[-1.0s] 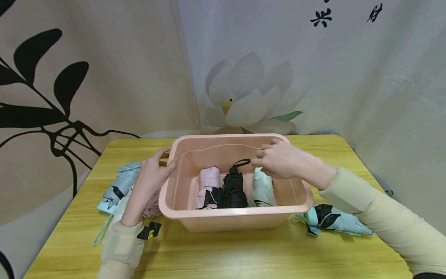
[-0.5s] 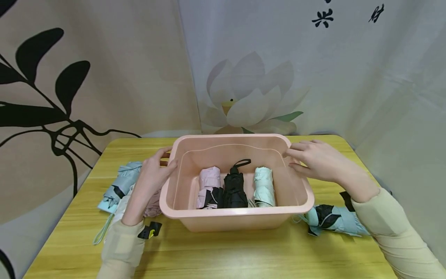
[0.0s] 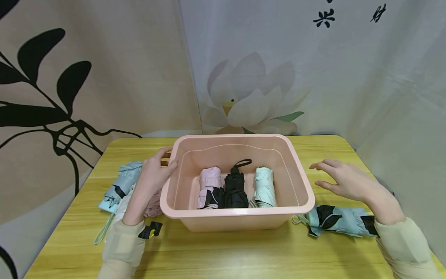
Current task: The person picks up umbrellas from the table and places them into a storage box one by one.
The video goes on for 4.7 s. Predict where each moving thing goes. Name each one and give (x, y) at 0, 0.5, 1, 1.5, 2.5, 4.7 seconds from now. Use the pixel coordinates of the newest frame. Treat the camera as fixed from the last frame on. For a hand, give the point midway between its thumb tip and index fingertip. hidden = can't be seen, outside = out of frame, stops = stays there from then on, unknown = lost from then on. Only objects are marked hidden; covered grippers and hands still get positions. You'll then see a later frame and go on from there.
right hand: (309, 178) (316, 208) (318, 218) (318, 219) (319, 219) (316, 216)

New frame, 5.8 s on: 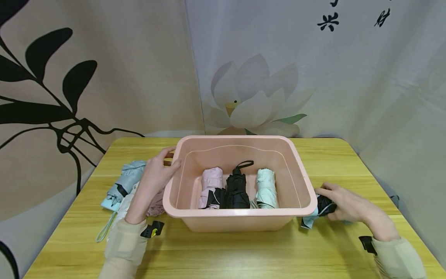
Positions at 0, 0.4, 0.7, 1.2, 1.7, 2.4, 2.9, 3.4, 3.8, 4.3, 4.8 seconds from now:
light blue and black folded umbrella: (335, 207) (335, 201) (335, 197) (335, 190) (337, 186) (339, 183) (342, 180) (343, 176) (345, 174) stops
right hand: (314, 205) (314, 199) (313, 194) (313, 188) (315, 185) (319, 182) (322, 180) (324, 177) (326, 175) (322, 175) (322, 173)

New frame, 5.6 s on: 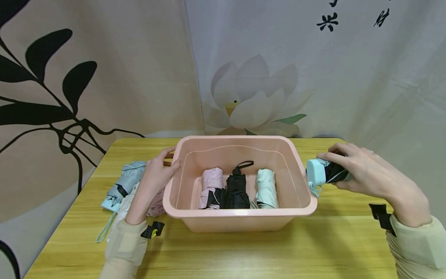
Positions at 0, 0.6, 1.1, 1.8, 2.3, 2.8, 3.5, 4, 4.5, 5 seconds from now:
light blue and black folded umbrella: (342, 168) (335, 164) (327, 161) (305, 160) (285, 164) (275, 167) (260, 173) (253, 176) (250, 182) (250, 186)
right hand: (322, 171) (315, 166) (308, 164) (287, 165) (269, 171) (259, 174) (248, 184) (242, 188) (239, 197) (238, 189)

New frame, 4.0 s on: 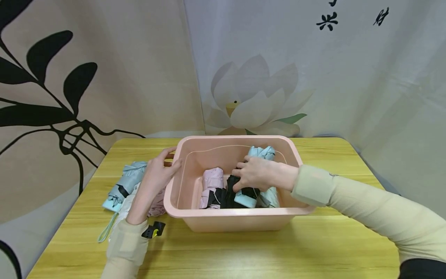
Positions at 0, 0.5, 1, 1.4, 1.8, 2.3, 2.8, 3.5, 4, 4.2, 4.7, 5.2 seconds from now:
light blue and black folded umbrella: (254, 176) (251, 182) stops
light blue and black folded umbrella: (125, 186) (125, 186) (125, 186) (125, 186) (125, 186) (125, 186) (125, 186) (125, 186) (125, 186) (132, 181) stops
right hand: (243, 188) (240, 196) (239, 189) (248, 175) (267, 161) (279, 151) (290, 148) stops

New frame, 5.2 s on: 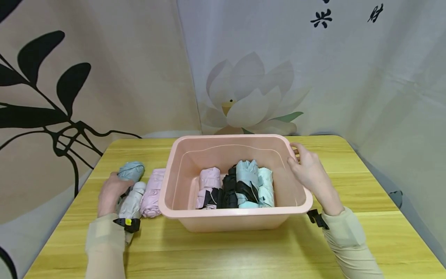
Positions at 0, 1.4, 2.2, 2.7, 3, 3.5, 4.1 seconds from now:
light blue and black folded umbrella: (123, 181) (123, 180) (123, 172) (125, 162) (125, 158) (126, 150) (137, 141)
left hand: (119, 178) (119, 178) (120, 169) (121, 161) (121, 158) (121, 149) (128, 141)

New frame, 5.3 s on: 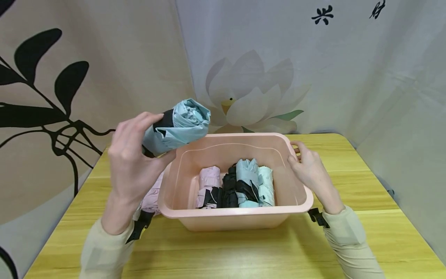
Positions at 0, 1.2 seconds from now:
light blue and black folded umbrella: (173, 130) (209, 125)
left hand: (163, 130) (197, 127)

